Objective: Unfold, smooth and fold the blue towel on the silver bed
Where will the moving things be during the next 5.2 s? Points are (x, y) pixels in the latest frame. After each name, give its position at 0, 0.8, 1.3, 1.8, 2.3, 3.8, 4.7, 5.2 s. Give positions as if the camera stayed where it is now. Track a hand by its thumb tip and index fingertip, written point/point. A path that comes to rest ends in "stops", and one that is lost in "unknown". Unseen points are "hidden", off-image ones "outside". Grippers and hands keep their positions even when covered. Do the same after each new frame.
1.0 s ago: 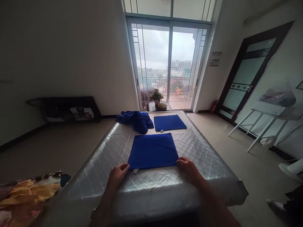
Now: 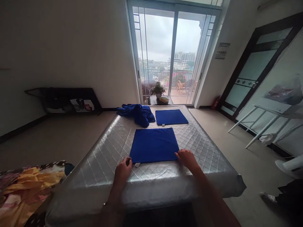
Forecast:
left hand: (131, 160)/(132, 160) (164, 152)/(164, 148) (147, 156)/(144, 148) (144, 159)/(137, 151) (143, 161)/(137, 153) (145, 156)/(140, 147) (166, 145)/(162, 139) (151, 147)/(146, 142)
right hand: (176, 153)/(178, 157) (171, 153)/(172, 145) (171, 153)/(172, 146) (171, 153)/(173, 146) (169, 144)/(171, 139) (169, 148)/(172, 142) (168, 143)/(170, 137) (168, 143)/(170, 137)

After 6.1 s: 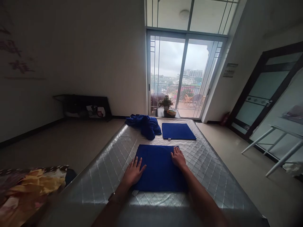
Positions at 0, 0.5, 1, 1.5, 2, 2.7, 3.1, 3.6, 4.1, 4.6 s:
left hand: (145, 165)/(140, 157) (174, 152)/(171, 147) (150, 151)/(147, 146) (150, 150)/(146, 145) (174, 151)/(173, 147) (149, 149)/(145, 143) (150, 149)/(145, 144) (175, 151)/(174, 146) (151, 149)/(147, 144) (151, 150)/(146, 144)

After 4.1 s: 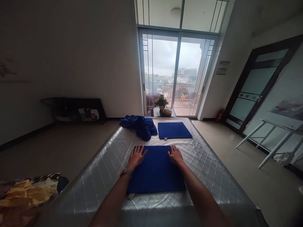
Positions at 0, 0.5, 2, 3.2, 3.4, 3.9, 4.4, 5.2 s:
left hand: (147, 151)/(143, 146) (147, 152)/(142, 146) (146, 155)/(140, 149) (143, 167)/(137, 159) (143, 168)/(137, 159) (153, 168)/(147, 159) (159, 174)/(155, 164) (143, 180)/(135, 168)
right hand: (168, 151)/(171, 146) (168, 151)/(171, 145) (169, 157)/(171, 150) (169, 159)/(171, 152) (170, 159)/(172, 152) (170, 170)/(173, 162) (171, 171)/(173, 162) (174, 182)/(176, 171)

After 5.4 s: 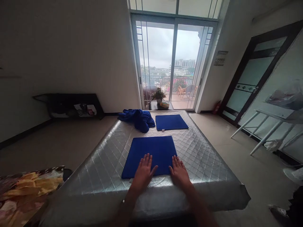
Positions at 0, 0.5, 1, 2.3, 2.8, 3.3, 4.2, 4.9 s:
left hand: (156, 166)/(151, 156) (157, 169)/(153, 158) (143, 171)/(135, 161) (159, 156)/(156, 149) (140, 159)/(133, 152) (140, 159)/(133, 152) (147, 149)/(142, 144) (143, 150)/(136, 145)
right hand: (170, 166)/(172, 157) (170, 166)/(172, 157) (170, 166)/(172, 157) (167, 156)/(170, 149) (167, 155)/(169, 148) (166, 149)/(169, 143) (167, 149)/(169, 143) (165, 141)/(168, 136)

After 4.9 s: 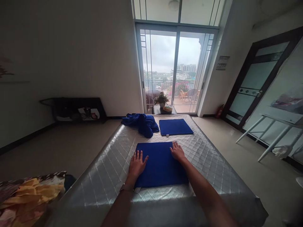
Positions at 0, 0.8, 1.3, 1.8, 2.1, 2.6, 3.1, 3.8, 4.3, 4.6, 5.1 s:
left hand: (148, 157)/(141, 151) (157, 153)/(151, 148) (167, 148)/(164, 144) (147, 148)/(142, 143) (148, 148)/(142, 143) (149, 143)/(143, 142) (169, 147)/(165, 143) (148, 149)/(142, 144) (155, 148)/(149, 143) (174, 153)/(171, 148) (147, 157)/(141, 151)

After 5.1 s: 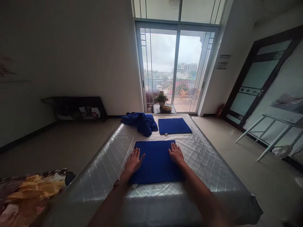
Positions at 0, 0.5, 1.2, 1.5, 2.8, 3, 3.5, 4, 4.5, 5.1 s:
left hand: (145, 155)/(140, 149) (144, 155)/(138, 149) (166, 158)/(164, 151) (164, 159)/(161, 152) (174, 173)/(173, 162) (162, 174)/(160, 162) (144, 174)/(141, 163) (144, 175)/(140, 163) (177, 174)/(176, 163) (146, 177)/(140, 164)
right hand: (169, 149)/(172, 144) (169, 155)/(171, 149) (169, 156)/(171, 149) (169, 156)/(172, 149) (171, 170)/(172, 160) (171, 168)/(173, 159) (172, 168)/(174, 160) (173, 172)/(175, 163) stops

